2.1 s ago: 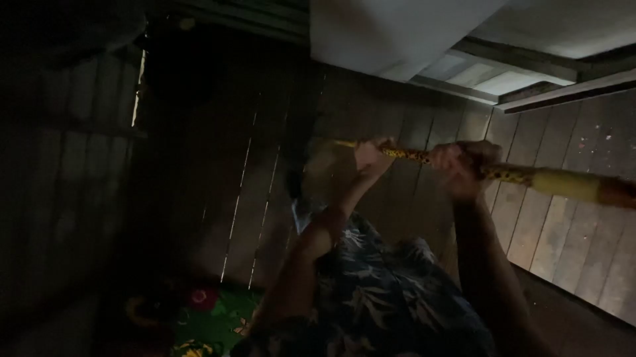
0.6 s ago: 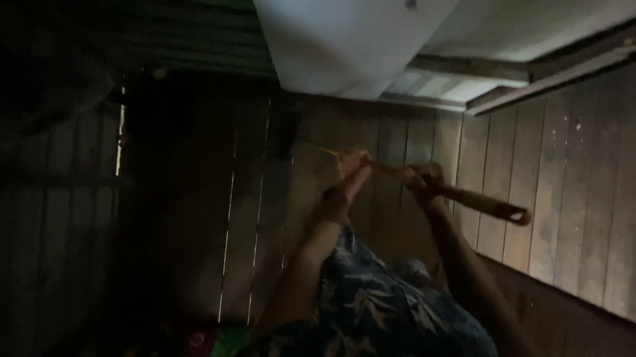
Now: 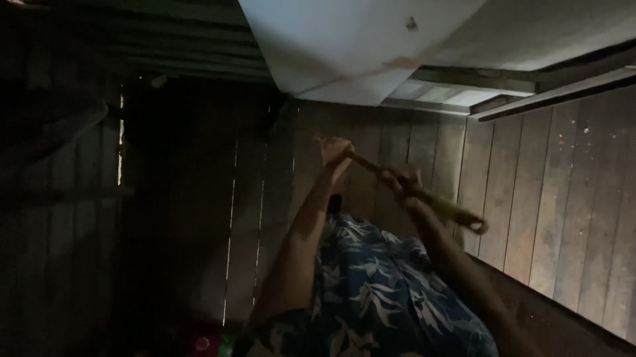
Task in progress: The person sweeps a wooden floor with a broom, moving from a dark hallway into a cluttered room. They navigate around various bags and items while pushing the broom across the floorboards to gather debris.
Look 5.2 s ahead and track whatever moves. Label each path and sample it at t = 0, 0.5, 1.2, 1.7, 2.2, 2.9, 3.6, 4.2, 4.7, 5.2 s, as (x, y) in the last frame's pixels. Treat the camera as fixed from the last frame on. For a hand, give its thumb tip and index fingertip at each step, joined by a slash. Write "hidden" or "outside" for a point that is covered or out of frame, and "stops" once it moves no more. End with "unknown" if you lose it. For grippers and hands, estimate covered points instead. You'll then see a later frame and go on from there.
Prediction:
yellow leopard-print handled broom: (364, 163) (390, 150) (448, 165) (489, 174) (532, 159) (535, 151) (569, 167) (590, 184) (599, 191) (527, 206)
left hand: (389, 145)/(376, 153) (390, 142)/(382, 149) (425, 154)/(414, 160) (451, 155)/(438, 158) (493, 148)/(481, 154) (504, 139)/(491, 148) (535, 151)/(524, 154) (540, 166)/(528, 174) (557, 184)/(549, 181) (508, 190)/(500, 195)
right hand: (399, 177)/(398, 178) (426, 154)/(427, 168) (509, 172)/(505, 188) (582, 190)/(562, 198) (622, 172)/(595, 174) (619, 164)/(607, 176) outside outside outside (571, 223)/(574, 227)

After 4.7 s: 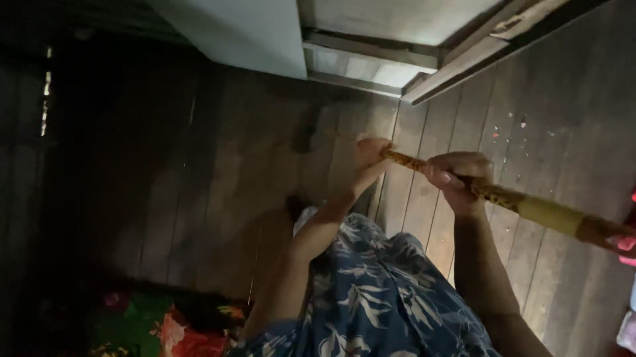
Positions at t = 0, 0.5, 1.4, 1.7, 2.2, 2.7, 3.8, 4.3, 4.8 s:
yellow leopard-print handled broom: (400, 159) (364, 178) (330, 202) (324, 210) (345, 225) (381, 240) (367, 299) outside outside
left hand: (394, 157)/(390, 154) (371, 166)/(367, 171) (331, 185)/(322, 191) (333, 193)/(324, 200) (339, 201)/(330, 212) (388, 236)/(385, 226) (373, 275)/(363, 275) (355, 335)/(362, 337) (355, 340)/(356, 331)
right hand: (439, 173)/(447, 186) (361, 188)/(370, 194) (323, 221)/(343, 223) (318, 228)/(340, 231) (361, 248)/(376, 255) (379, 267)/(393, 267) (387, 343)/(378, 343) outside outside

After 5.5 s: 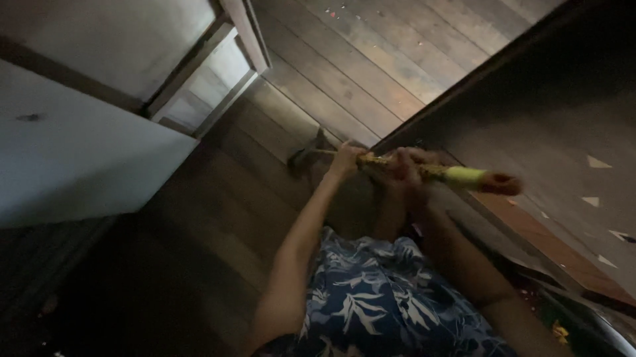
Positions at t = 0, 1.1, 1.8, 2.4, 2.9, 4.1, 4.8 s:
yellow leopard-print handled broom: (375, 161) (306, 166) (306, 124) (267, 117) (223, 117) (297, 16) (284, 0)
left hand: (359, 157)/(367, 151) (301, 161)/(306, 177) (300, 124)/(301, 143) (270, 110)/(268, 127) (234, 138)/(230, 149) (307, 38)/(302, 47) (303, 29)/(300, 39)
right hand: (405, 140)/(401, 153) (311, 144)/(333, 150) (303, 102)/(326, 107) (255, 89)/(267, 101) (199, 75)/(225, 92) outside outside

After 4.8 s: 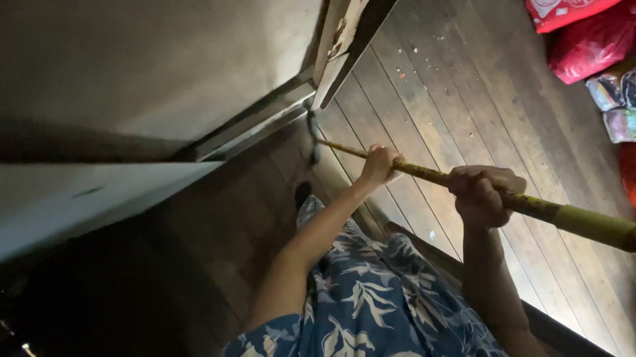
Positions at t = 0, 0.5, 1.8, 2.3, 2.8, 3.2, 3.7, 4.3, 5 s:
yellow leopard-print handled broom: (414, 170) (419, 165) (433, 211) (470, 222) (471, 247) (457, 244) (437, 230) (478, 227) (470, 224)
left hand: (403, 160)/(397, 168) (409, 162)/(403, 173) (411, 223)/(407, 213) (453, 210)/(434, 213) (458, 246)/(446, 235) (424, 243)/(415, 235) (418, 224)/(433, 226) (455, 224)/(459, 223) (460, 210)/(452, 207)
right hand: (486, 185)/(481, 205) (493, 162)/(485, 188) (516, 235)/(505, 241) (536, 242)/(521, 258) (507, 262)/(498, 273) (532, 263)/(520, 282) (427, 203)/(422, 216) (480, 208)/(479, 209) (495, 197)/(476, 207)

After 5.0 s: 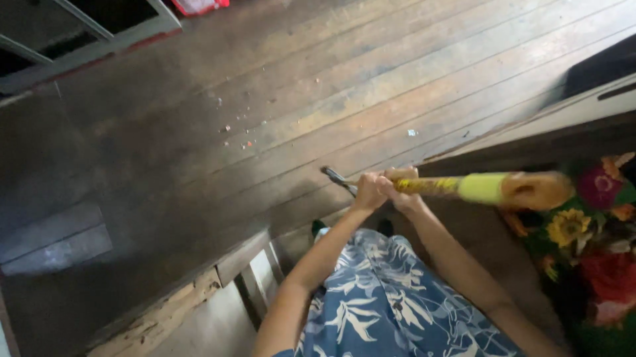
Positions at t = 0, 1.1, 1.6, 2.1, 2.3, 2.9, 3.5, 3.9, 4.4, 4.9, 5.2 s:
yellow leopard-print handled broom: (404, 185) (402, 205) (456, 235) (471, 265) (499, 277) (499, 270) (499, 254) (494, 251) (508, 271) (461, 265) (474, 279)
left hand: (389, 179)/(385, 183) (400, 201)/(401, 194) (456, 240)/(454, 234) (458, 265)/(454, 261) (485, 280)/(483, 274) (486, 271)/(480, 267) (499, 254)/(489, 252) (487, 251)/(483, 249) (501, 285)/(491, 277) (450, 274)/(450, 266) (462, 276)/(471, 272)
right hand: (380, 174)/(387, 188) (377, 199)/(391, 204) (477, 230)/(476, 248) (507, 268)/(494, 282) (555, 293)/(534, 305) (546, 277)/(530, 289) (527, 257)/(527, 271) (517, 247)/(513, 264) (543, 273)/(541, 295) (481, 270)/(483, 284) (476, 265)/(476, 274)

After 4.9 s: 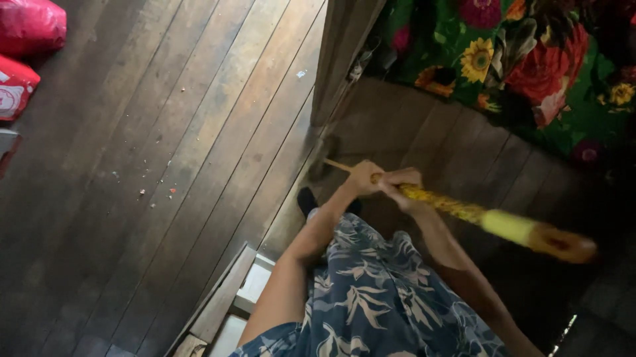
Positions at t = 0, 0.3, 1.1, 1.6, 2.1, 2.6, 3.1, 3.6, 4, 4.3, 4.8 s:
yellow leopard-print handled broom: (380, 179) (397, 182) (446, 136) (428, 172) (410, 179) (416, 183) (405, 210) (347, 231) (341, 234) (319, 204) (288, 186)
left hand: (385, 187)/(382, 180) (395, 182)/(400, 172) (445, 134)/(439, 133) (423, 177)/(426, 164) (406, 180)/(400, 178) (415, 187)/(415, 174) (399, 207)/(397, 195) (350, 221)/(351, 215) (349, 227)/(344, 220) (324, 200)/(326, 192) (306, 182)/(301, 181)
right hand: (380, 182)/(392, 191) (379, 178)/(387, 182) (472, 134)/(458, 152) (455, 165)/(447, 181) (414, 175)/(415, 179) (432, 195)/(438, 194) (437, 234)/(433, 238) (349, 248)/(351, 255) (351, 268)/(357, 271) (318, 221)/(320, 224) (272, 186)/(284, 206)

